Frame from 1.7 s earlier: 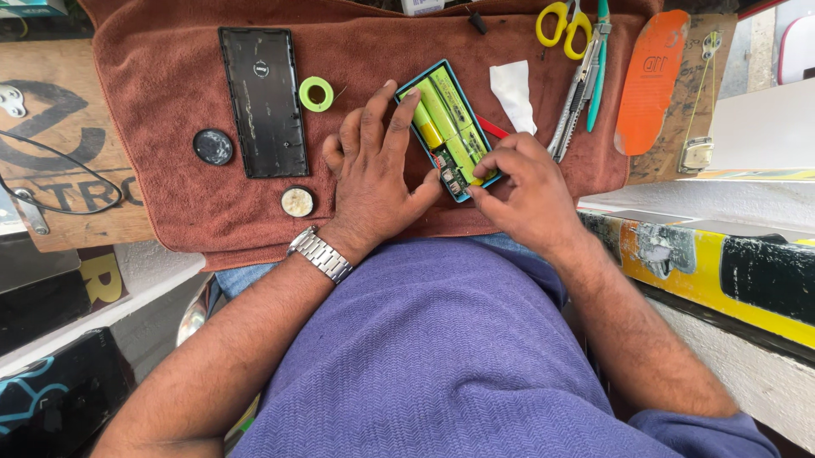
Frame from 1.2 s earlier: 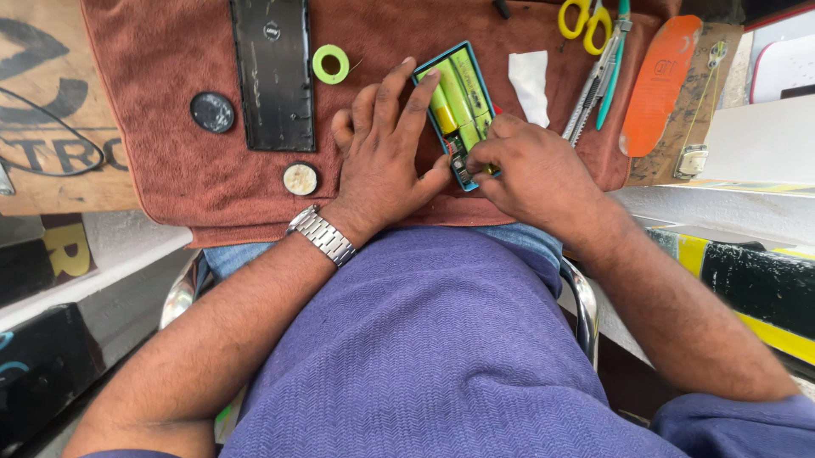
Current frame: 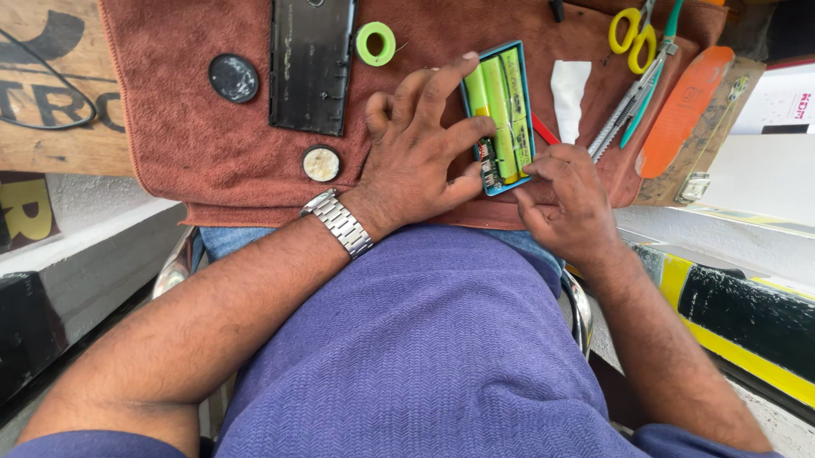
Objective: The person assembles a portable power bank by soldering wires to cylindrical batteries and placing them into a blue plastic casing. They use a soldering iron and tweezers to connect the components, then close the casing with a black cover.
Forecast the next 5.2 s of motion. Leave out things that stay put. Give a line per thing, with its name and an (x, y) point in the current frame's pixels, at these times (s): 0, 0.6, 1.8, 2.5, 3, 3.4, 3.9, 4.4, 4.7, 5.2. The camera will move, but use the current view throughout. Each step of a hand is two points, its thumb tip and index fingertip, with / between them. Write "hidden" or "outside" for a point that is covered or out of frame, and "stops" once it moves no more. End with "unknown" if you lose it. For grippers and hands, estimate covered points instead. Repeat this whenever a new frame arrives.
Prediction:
blue power bank casing with green batteries: (498, 118) (502, 118) (510, 126) (513, 132) (517, 131) (516, 129) (515, 126) (517, 132) (531, 137) (525, 119)
left hand: (476, 173)/(485, 134) (486, 158)/(483, 146) (498, 165)/(489, 158) (496, 161)/(483, 157) (511, 154)/(501, 143) (499, 159)/(496, 155) (496, 157)/(495, 151) (502, 90)/(500, 75) outside unknown
right hand: (520, 196)/(530, 168) (526, 193)/(534, 168) (528, 192)/(546, 166) (528, 191)/(548, 163) (531, 188)/(550, 161) (530, 189)/(549, 162) (533, 188)/(552, 158) (535, 192)/(558, 163) (546, 192)/(567, 173) (540, 172)/(565, 146)

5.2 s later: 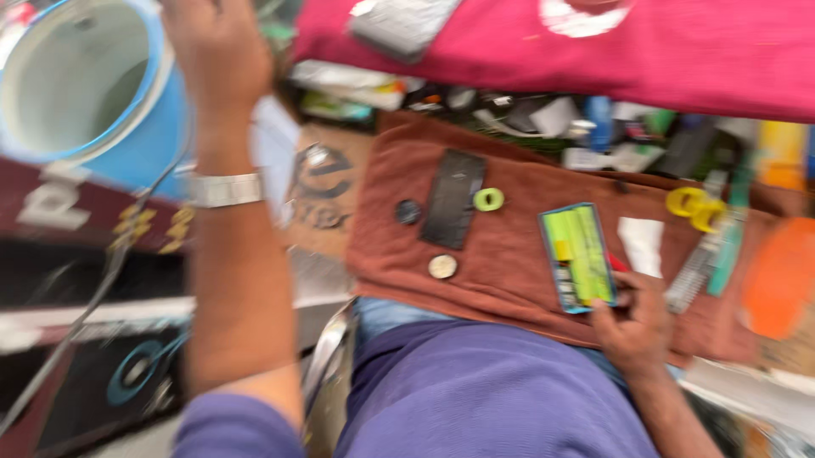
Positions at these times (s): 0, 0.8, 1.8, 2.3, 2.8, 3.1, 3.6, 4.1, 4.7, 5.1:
blue power bank casing with green batteries: (578, 258) (617, 260) (556, 275) stops
blue soldering iron: hidden (644, 299) (718, 340) (771, 356) (760, 350) (740, 342) (695, 330) (678, 329) (663, 336) (617, 365)
red tweezers: (604, 274) (604, 274) (604, 274) (622, 288) (591, 228) (548, 192) (530, 273) (532, 275) (526, 270) (520, 261)
white tissue paper: (642, 244) (642, 244) (642, 244) (622, 246) (607, 245) stops
left hand: (222, 6)/outside (606, 403)/(659, 401) (529, 295)/(555, 245) (612, 279)/(620, 273) (602, 217)/(617, 215) (559, 230)/(571, 218) (549, 284)/(548, 272) (551, 285)/(546, 272) (547, 283)/(542, 272) (542, 275)/(535, 268)
right hand: (598, 300)/(616, 279) (572, 354)/(623, 318) (710, 334)/(726, 339) (756, 356)/(764, 352) (748, 353)/(761, 349) (727, 345)/(742, 340) (678, 334)/(698, 330) (659, 333)/(682, 326) (645, 343)/(669, 333) (608, 363)/(612, 347)

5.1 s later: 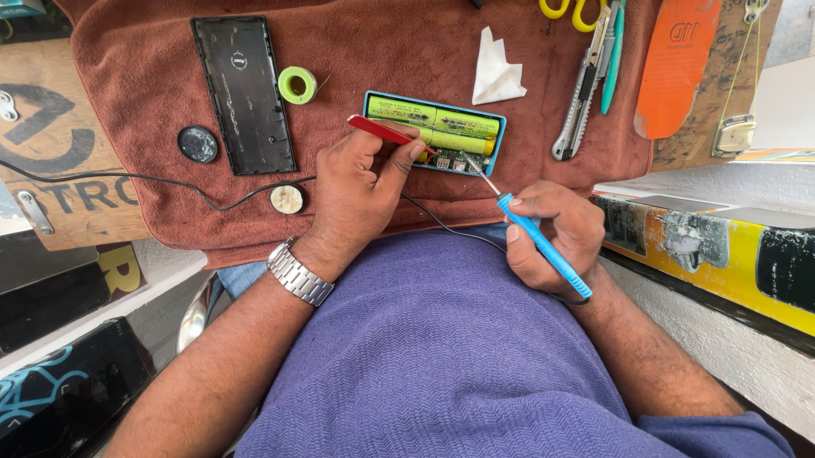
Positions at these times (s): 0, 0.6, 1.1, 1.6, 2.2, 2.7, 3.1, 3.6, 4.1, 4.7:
blue soldering iron: (525, 223) (503, 212) (502, 210) stops
right hand: (515, 223)/(517, 203) (488, 213)/(493, 196) (488, 207)/(492, 191) (491, 199)/(495, 189) (498, 199)/(500, 192) stops

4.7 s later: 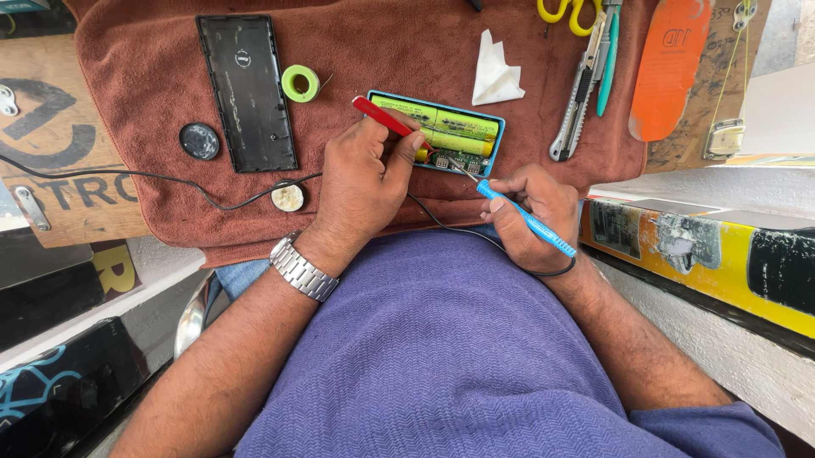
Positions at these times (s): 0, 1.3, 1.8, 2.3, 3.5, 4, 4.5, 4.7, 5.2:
black power bank cover: (247, 93) (247, 93) (247, 93) (247, 93) (247, 93) (247, 93) (247, 93) (247, 93) (249, 114)
blue soldering iron: (507, 205) (533, 220) (550, 204) (559, 183) hidden hidden hidden hidden hidden
red tweezers: (390, 121) (391, 119) outside hidden (335, 72) (326, 73) stops
left hand: (418, 136)/(412, 129) (417, 134)/(410, 128) outside unknown
right hand: (499, 197)/(498, 191) (521, 213)/(529, 194) (540, 200)/(559, 178) (545, 182)/(559, 164) unknown

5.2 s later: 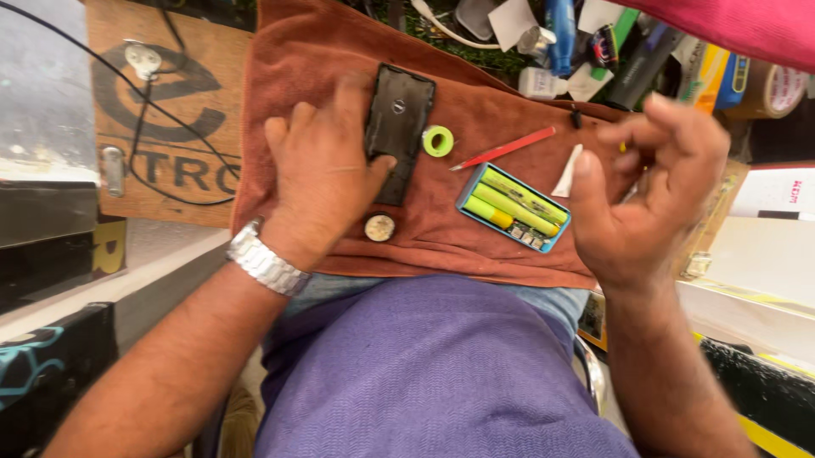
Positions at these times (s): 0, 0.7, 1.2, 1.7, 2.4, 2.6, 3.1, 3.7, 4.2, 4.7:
black power bank cover: (396, 132) (504, 233) (577, 195) (570, 194) (511, 201) (511, 199) (506, 198) (530, 198) (658, 186) (720, 200)
left hand: (388, 158)/(355, 80) (501, 236)/(518, 230) (449, 185)/(466, 160) (460, 213)/(472, 155) (465, 218)/(471, 157) (462, 213)/(471, 157) (470, 208)/(471, 156) (465, 212)/(477, 156) stops
right hand: (591, 154)/(657, 120) (528, 260)/(510, 228) (630, 217)/(558, 206) (622, 225)/(552, 208) (519, 245)/(546, 194) (517, 244)/(538, 196) (516, 245)/(537, 196) (536, 243)/(565, 195) (670, 227)/(626, 184) (667, 262)/(684, 168)

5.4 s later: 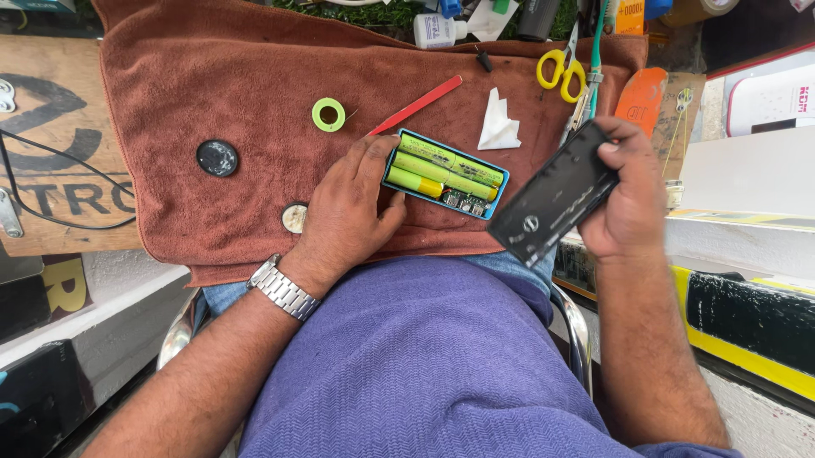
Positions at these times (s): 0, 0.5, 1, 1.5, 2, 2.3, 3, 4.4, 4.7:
black power bank cover: (556, 193) (590, 142) (547, 152) (450, 175) (434, 174) (438, 171) (457, 168) (440, 170) (438, 170)
right hand: (597, 152)/(600, 123) (576, 206)/(558, 131) (581, 179)/(520, 130) (459, 218)/(464, 149) (445, 217)/(440, 159) (448, 216)/(445, 158) (470, 212)/(470, 150) (448, 216)/(442, 164) (453, 217)/(441, 162)

